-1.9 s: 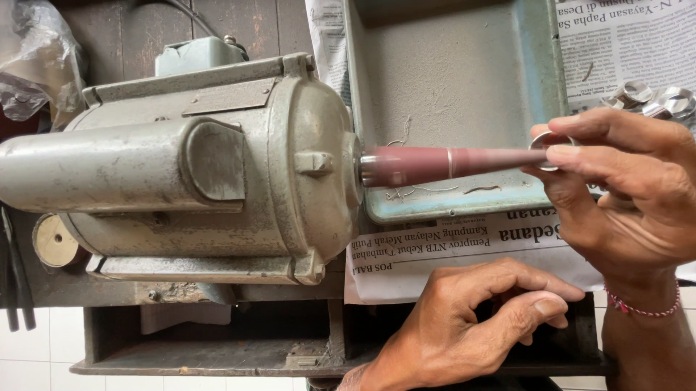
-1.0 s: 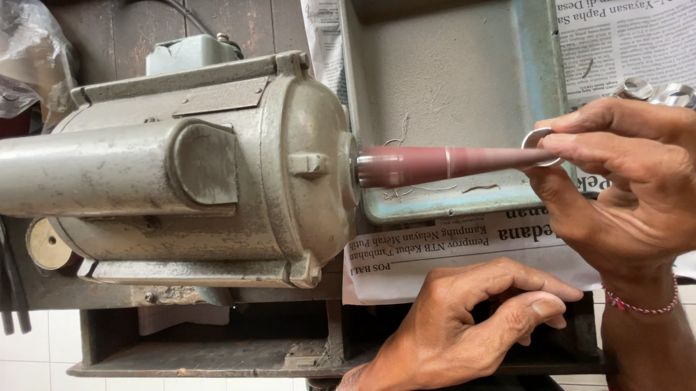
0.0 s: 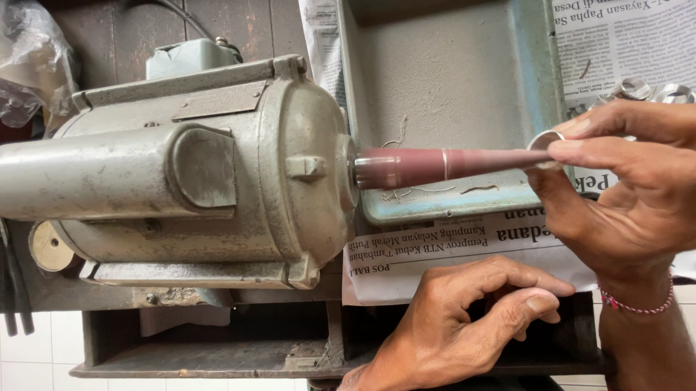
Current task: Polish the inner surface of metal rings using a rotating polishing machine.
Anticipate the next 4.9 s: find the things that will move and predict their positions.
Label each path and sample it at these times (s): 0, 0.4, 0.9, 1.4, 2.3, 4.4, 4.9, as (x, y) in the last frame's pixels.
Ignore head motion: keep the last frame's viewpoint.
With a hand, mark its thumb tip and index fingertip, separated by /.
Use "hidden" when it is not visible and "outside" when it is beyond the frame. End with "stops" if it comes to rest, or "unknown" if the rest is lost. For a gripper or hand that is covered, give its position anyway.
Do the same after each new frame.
silver ring: (547, 150) (571, 150) (560, 149) (552, 143) (606, 117) (629, 62) (629, 62)
left hand: (548, 294)/(567, 291) (550, 293)/(569, 288) (551, 296)/(571, 290) (554, 301)/(574, 293) (557, 294)/(578, 286) (555, 314)/(578, 307) (554, 311)/(578, 303)
right hand: (529, 147)/(560, 151) (544, 154)/(571, 150) (549, 151)/(566, 159) (542, 145)/(554, 140) (589, 128)/(639, 98) outside (660, 42)/(655, 13)

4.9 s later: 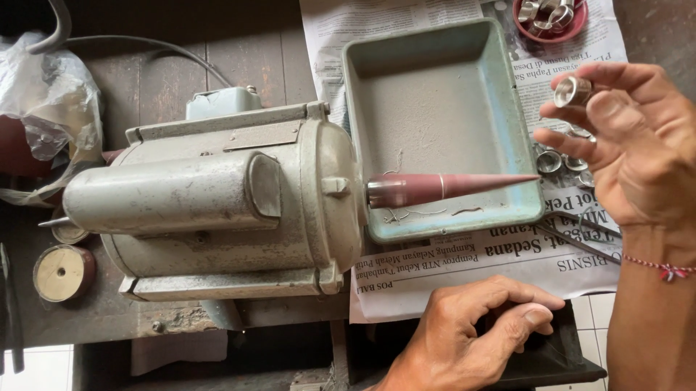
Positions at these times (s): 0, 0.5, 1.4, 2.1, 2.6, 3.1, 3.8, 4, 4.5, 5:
silver ring with patterned face: (570, 92) (546, 179) (484, 244) (500, 247) (573, 188) (519, 188) (496, 189) (491, 188) (477, 188) (474, 187)
silver ring: hidden hidden (545, 244) (509, 243) (487, 242) stops
left hand: (542, 311)/(561, 304) (535, 296)/(548, 285) (492, 259)/(486, 267) (497, 260)/(497, 260) (506, 266)/(515, 265) (513, 274)/(521, 278) (520, 285)/(527, 288) (524, 287)/(531, 289) (526, 294)/(531, 293) (526, 297)/(530, 295)
right hand: (595, 96)/(590, 75) (546, 195)/(553, 166) (538, 262)/(558, 229) (524, 279)/(528, 254) (553, 207)/(574, 173) (513, 204)/(522, 170) (486, 209)/(502, 171) (478, 206)/(497, 172) (462, 204)/(478, 174) (458, 200)/(473, 169)

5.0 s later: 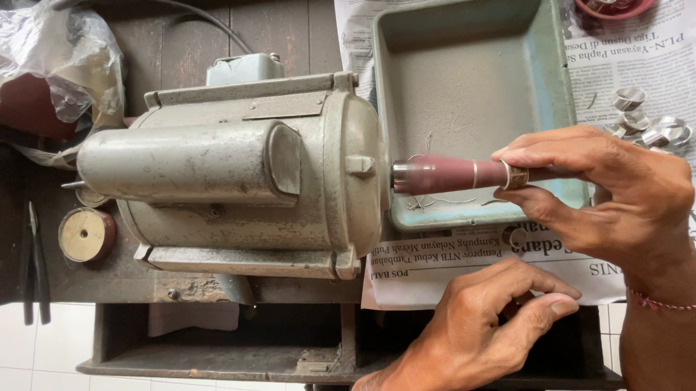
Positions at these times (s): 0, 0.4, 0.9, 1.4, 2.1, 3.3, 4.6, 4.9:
right hand: (495, 190)/(518, 155) (498, 188)/(515, 152) (501, 186)/(512, 151) (510, 180)/(508, 157) (506, 197)/(521, 152) (506, 189)/(513, 150) (518, 195)/(524, 163) (503, 184)/(508, 156)

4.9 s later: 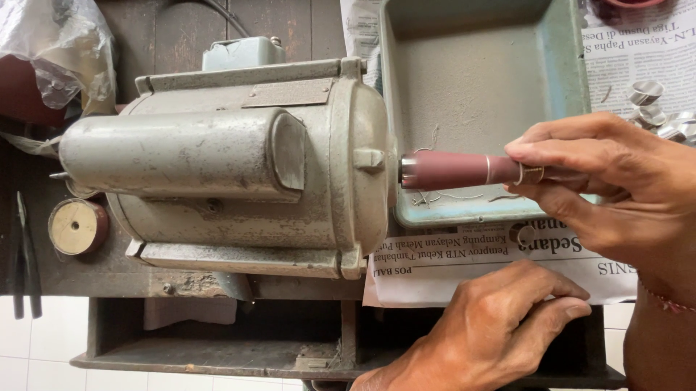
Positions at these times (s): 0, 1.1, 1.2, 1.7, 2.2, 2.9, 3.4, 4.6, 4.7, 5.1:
left hand: (580, 303)/(579, 301) (579, 303)/(570, 296) (579, 304)/(569, 295) (576, 303)/(568, 293) (574, 303)/(566, 294) (573, 302)/(561, 294) stops
right hand: (514, 180)/(522, 151) (522, 175)/(511, 144) (525, 173)/(509, 144) (521, 187)/(531, 155) (517, 185)/(520, 143) (511, 187)/(518, 147) (509, 186)/(513, 142) (518, 185)/(522, 143) (519, 185)/(519, 143) (519, 185)/(515, 143)

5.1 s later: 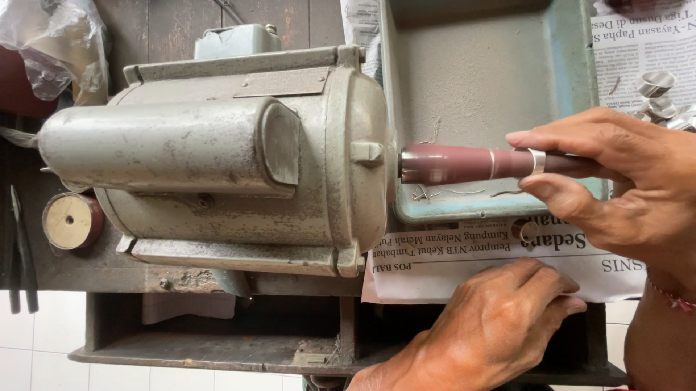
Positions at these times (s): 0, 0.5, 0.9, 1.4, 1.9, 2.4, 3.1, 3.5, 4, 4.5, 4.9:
right hand: (526, 181)/(523, 138) (522, 182)/(525, 139) (521, 180)/(525, 136) (529, 177)/(529, 139) (521, 192)/(540, 145) (528, 173)/(521, 147) (526, 190)/(536, 142) (528, 182)/(526, 143) (528, 172)/(519, 145) (519, 179)/(536, 146) (522, 185)/(530, 141)

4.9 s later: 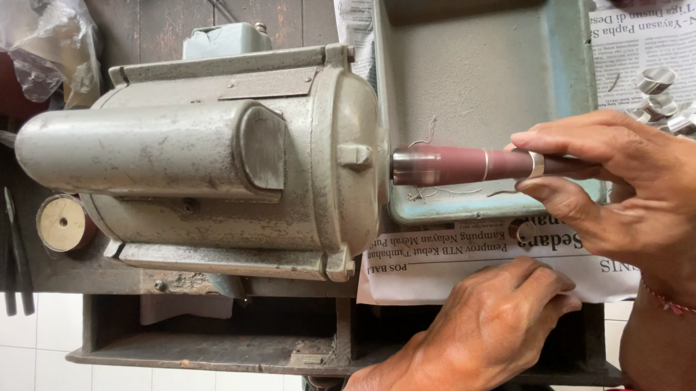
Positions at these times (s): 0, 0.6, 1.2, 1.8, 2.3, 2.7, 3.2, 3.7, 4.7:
silver ring with patterned face: (535, 165) (539, 163) (538, 163) (537, 162) (543, 170) (534, 166) (543, 165) (612, 171) (552, 162)
right hand: (523, 182)/(531, 138) (526, 180)/(530, 138) (533, 175)/(535, 142) (532, 175)/(525, 143) (526, 177)/(543, 153) (524, 177)/(526, 137) (528, 173)/(539, 135) (593, 189)/(607, 151) (535, 172)/(564, 151)

